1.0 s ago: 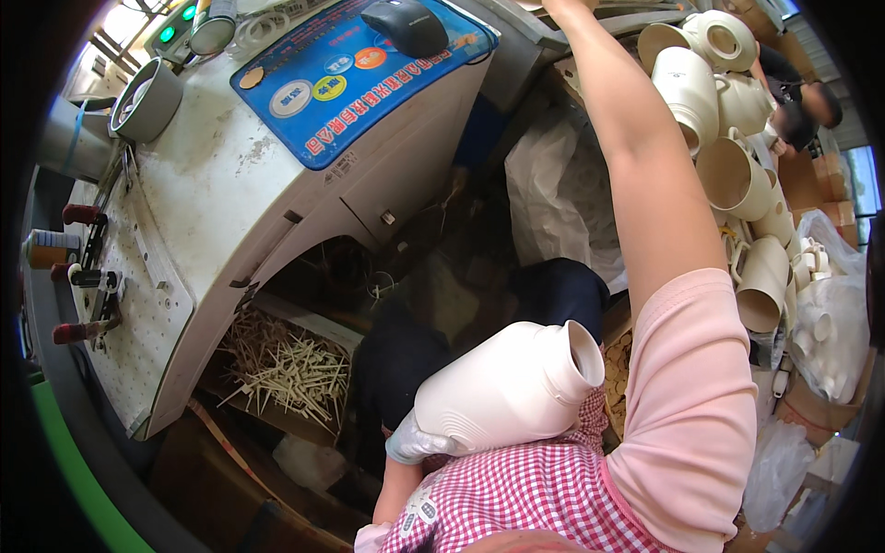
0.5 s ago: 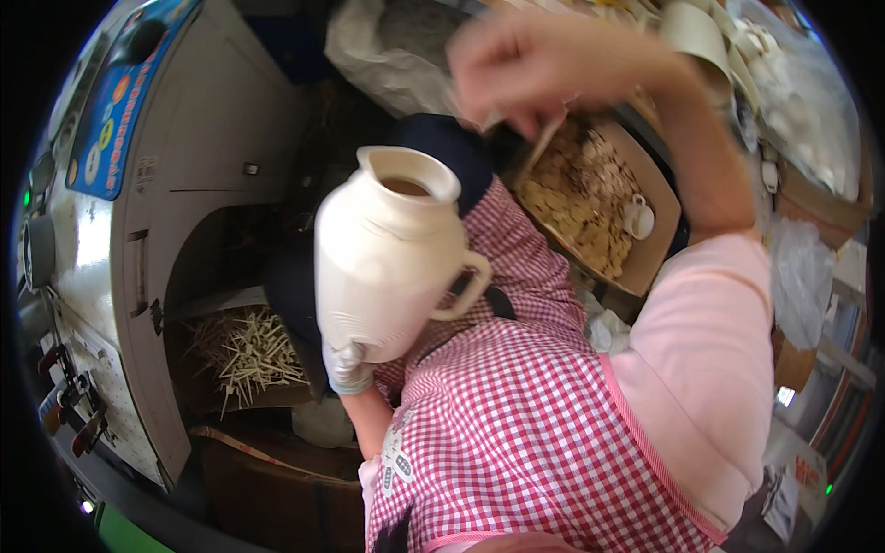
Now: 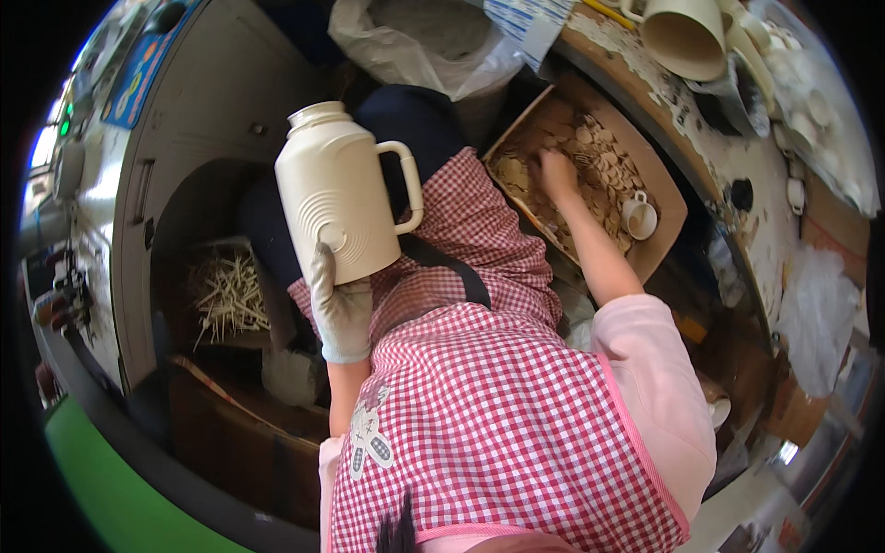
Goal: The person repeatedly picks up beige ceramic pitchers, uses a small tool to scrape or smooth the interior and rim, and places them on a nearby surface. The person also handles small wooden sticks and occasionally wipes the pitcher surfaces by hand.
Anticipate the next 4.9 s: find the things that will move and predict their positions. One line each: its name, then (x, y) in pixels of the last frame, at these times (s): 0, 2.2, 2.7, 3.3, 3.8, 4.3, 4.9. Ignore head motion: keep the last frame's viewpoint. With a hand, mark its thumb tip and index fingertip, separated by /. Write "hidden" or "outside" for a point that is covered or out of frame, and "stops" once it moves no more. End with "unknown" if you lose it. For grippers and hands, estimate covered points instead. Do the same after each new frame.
beige pitcher with handle: (336, 194) (333, 194) (327, 191) (330, 201) (334, 197) (318, 173) (346, 153)
small tan oval disc: hidden (321, 237) (309, 220) (306, 205) (320, 196) (287, 255) (364, 196)
left hand: (312, 256)/(323, 228) (338, 249)/(320, 225) (307, 228)/(307, 206) (291, 238)/(316, 211) (312, 223)/(328, 205) (276, 267)/(281, 235) (271, 257)/(246, 226)
right hand: (533, 162)/(541, 157) (336, 234)/(362, 195) outside (351, 210)/(308, 202) (389, 205)/(315, 194) (400, 24)/(383, 47) outside/(330, 31)

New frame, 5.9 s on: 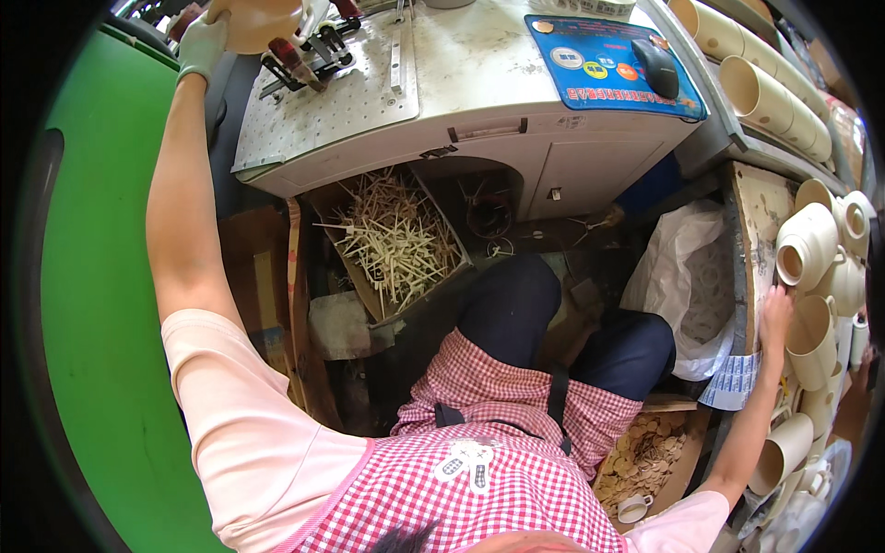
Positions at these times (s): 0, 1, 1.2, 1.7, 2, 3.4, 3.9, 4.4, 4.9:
beige pitcher with handle: (260, 19) (282, 14) stops
beige pitcher with handle: (781, 452) (781, 452) (781, 452) (781, 452) (781, 452) (625, 430) (543, 356) (544, 365) (548, 369)
small blue and white barcode sticker: hidden hidden hidden hidden hidden (745, 337) (654, 298) (595, 350) (590, 341)
left hand: (225, 10)/(216, 14) (201, 52)/(201, 44) (229, 169)/(228, 145) (482, 334)/(494, 317) (485, 343)/(495, 332) (602, 493)/(637, 469) (579, 312)/(559, 327) (558, 324)/(568, 308) (570, 337)/(580, 308)
right hand: (772, 289)/(778, 282) (760, 382)/(766, 374) (726, 405)/(727, 400) (712, 387)/(713, 400) (720, 383)/(722, 391) (697, 417)/(746, 354) (635, 336)/(654, 306) (609, 354)/(608, 341) (601, 345)/(603, 331)

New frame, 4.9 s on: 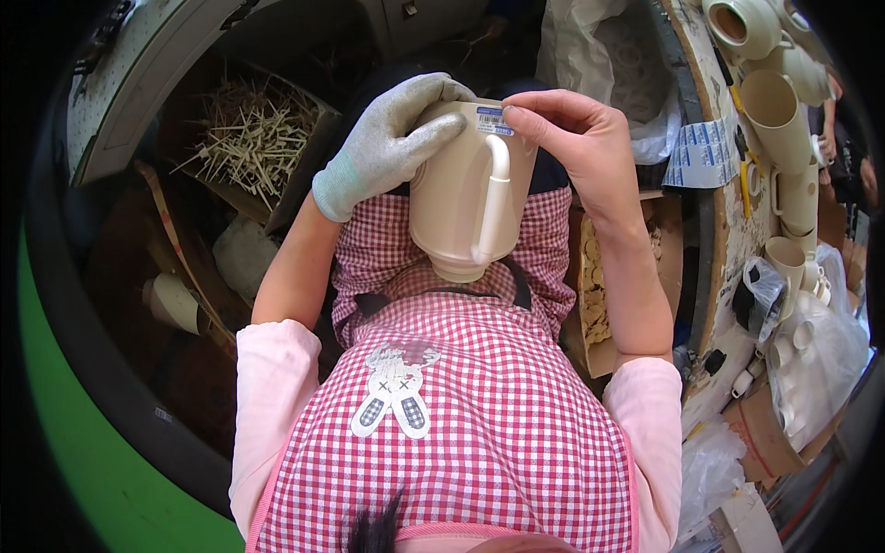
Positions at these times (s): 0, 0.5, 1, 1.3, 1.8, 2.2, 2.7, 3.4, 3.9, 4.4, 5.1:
beige pitcher with handle: (470, 191) (469, 192) (468, 189) (466, 194) (571, 152) (849, 205) hidden hidden hidden hidden hidden
beige pitcher with handle: (176, 304) (176, 304) (176, 304) (176, 304) (176, 304) (176, 304) (176, 304) (162, 302) (181, 304) (164, 328) (157, 224)
left hand: (465, 124)/(468, 90) (471, 124)/(469, 103) (458, 116)/(462, 110) (461, 118)/(456, 120) (449, 64)/(479, 51) (311, 91)/(338, 78) (241, 174)/(247, 175) (183, 301)/(168, 313) (208, 324)/(205, 325) (208, 331)/(208, 317) (238, 259)/(231, 242)
right hand: (513, 119)/(509, 103) (508, 114)/(505, 102) (510, 124)/(526, 103) (513, 111)/(495, 102) (636, 256)/(645, 234) (857, 211)/(858, 215) (807, 92)/(816, 98) unknown

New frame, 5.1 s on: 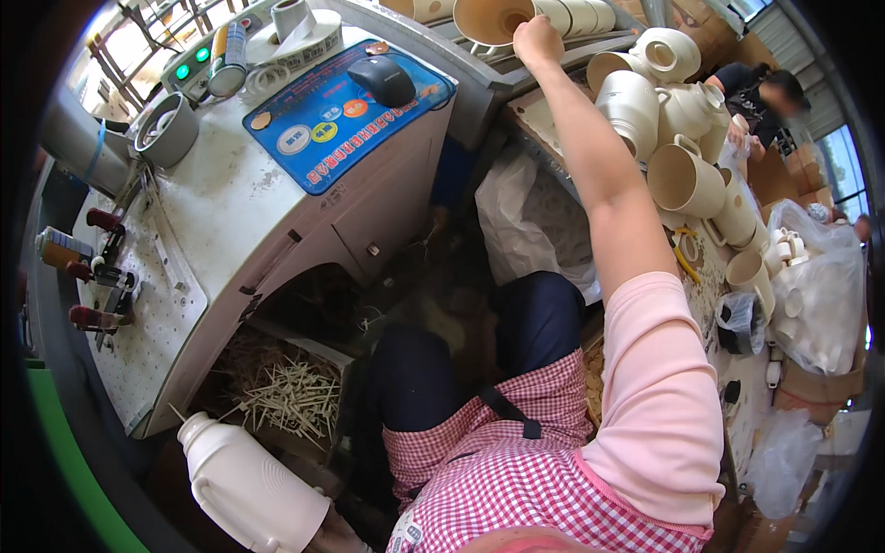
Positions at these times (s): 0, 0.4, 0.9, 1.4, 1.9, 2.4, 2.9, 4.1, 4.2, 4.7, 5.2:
beige pitcher with handle: (509, 17) (486, 21) (500, 28) stops
beige pitcher with handle: (252, 487) (277, 477) (311, 454) (486, 404) (523, 441) (397, 471) (399, 435) (391, 452) stops
yellow-handled trimming knife: (639, 191) (639, 191) (639, 191) (639, 191) (639, 191) (616, 169) (607, 176) (458, 421) (459, 414) (463, 420) (493, 457)
thin beige plastic stick: (177, 412) (212, 407) (249, 352) (489, 247) hidden hidden hidden (442, 465) (454, 466) (464, 468) (470, 473)
left hand: (312, 493)/(300, 480) (321, 472)/(310, 459) (338, 432)/(332, 415) (420, 420)/(424, 403) (490, 409)/(487, 382) (400, 452)/(373, 438) (387, 414)/(370, 398) (441, 456)/(424, 451) (448, 456)/(433, 451) (454, 453)/(442, 450) (448, 448)/(442, 449)
right hand: (532, 24)/(540, 27) (498, 30)/(529, 17) (474, 44)/(503, 26) (587, 389)/(543, 313) (520, 424)/(520, 345) (620, 187)/(617, 178) (607, 193)/(610, 185) (472, 426)/(486, 413) (470, 419)/(488, 408) (471, 421)/(489, 436) (457, 459)/(479, 473)

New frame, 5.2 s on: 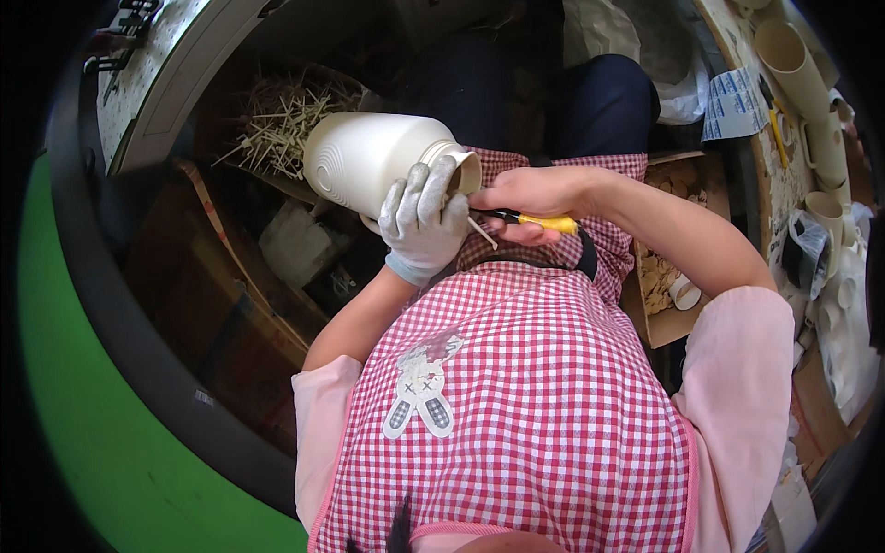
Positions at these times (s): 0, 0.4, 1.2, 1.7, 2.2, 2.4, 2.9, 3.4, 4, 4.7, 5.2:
beige pitcher with handle: (384, 163) (273, 157) (330, 124) (422, 73) (455, 63) (487, 93) (489, 88) (534, 74) (602, 113) (533, 95) (545, 82)
yellow-handled trimming knife: (517, 217) (570, 85) (758, 60) stops
small translucent ring: hidden hidden hidden (655, 79) (718, 141) (727, 118) hidden hidden hidden hidden hidden
left hand: (463, 190)/(455, 183) (288, 142)/(276, 141) (229, 132)/(225, 120) (357, 51)/outside (478, 107)/(385, 3) (525, 133)/outside (562, 169)/(563, 40) (584, 154)/(602, 51) (513, 132)/(534, 115) (473, 125)/(491, 111) (502, 118)/(515, 100)
right hand: (470, 202)/(493, 231) (575, 61)/(554, 104) (652, 58)/(648, 55) (643, 88)/(650, 91) (704, 154)/(702, 147) (718, 132)/(713, 123) (564, 152)/(536, 121) (582, 177)/(572, 135) (716, 99)/(698, 73) (636, 208)/(642, 205) (652, 141)/(642, 128)

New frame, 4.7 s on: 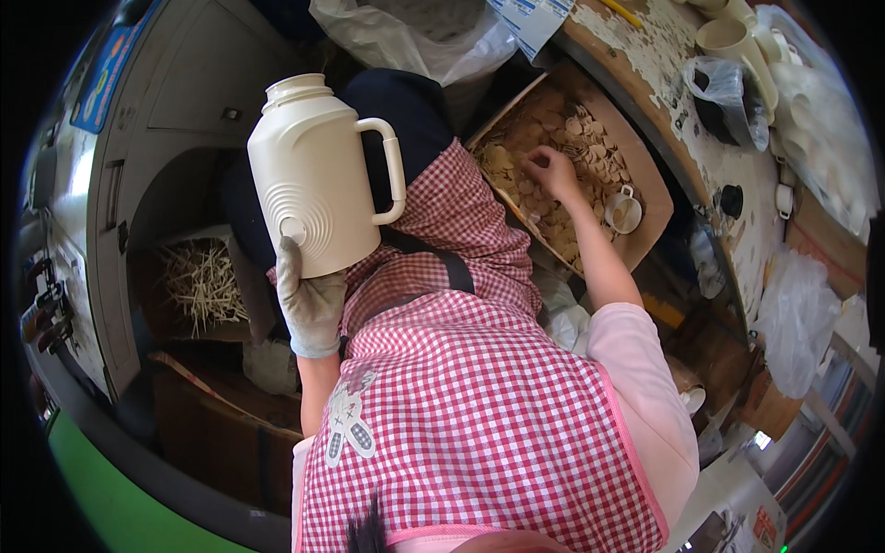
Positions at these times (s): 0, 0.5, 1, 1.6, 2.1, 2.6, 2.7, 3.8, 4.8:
beige pitcher with handle: (314, 177) (310, 163) (305, 176) (306, 182) (296, 191) (300, 183) (298, 185) (281, 205) (291, 210)
yellow-handled trimming knife: outside outside outside outside outside outside outside hidden (325, 217)
small tan oval disc: hidden (412, 141) (332, 209) (339, 213) (321, 221) (302, 218) (298, 219) (287, 203) (310, 201)
left hand: (279, 249)/(292, 217) (293, 228)/(304, 193) (313, 232)/(322, 198) (327, 229)/(316, 203) (312, 237)/(302, 215) (307, 225)/(287, 203) (305, 223)/(285, 202) (272, 239)/(294, 208) (303, 230)/(313, 209)
right hand: (525, 164)/(530, 156) (428, 139)/(416, 129) (333, 202)/(350, 200) (332, 209)/(364, 206) (311, 213)/(349, 181) (321, 199)/(356, 173) (343, 160)/(373, 139) (357, 154)/(324, 148) (348, 209)/(317, 192)

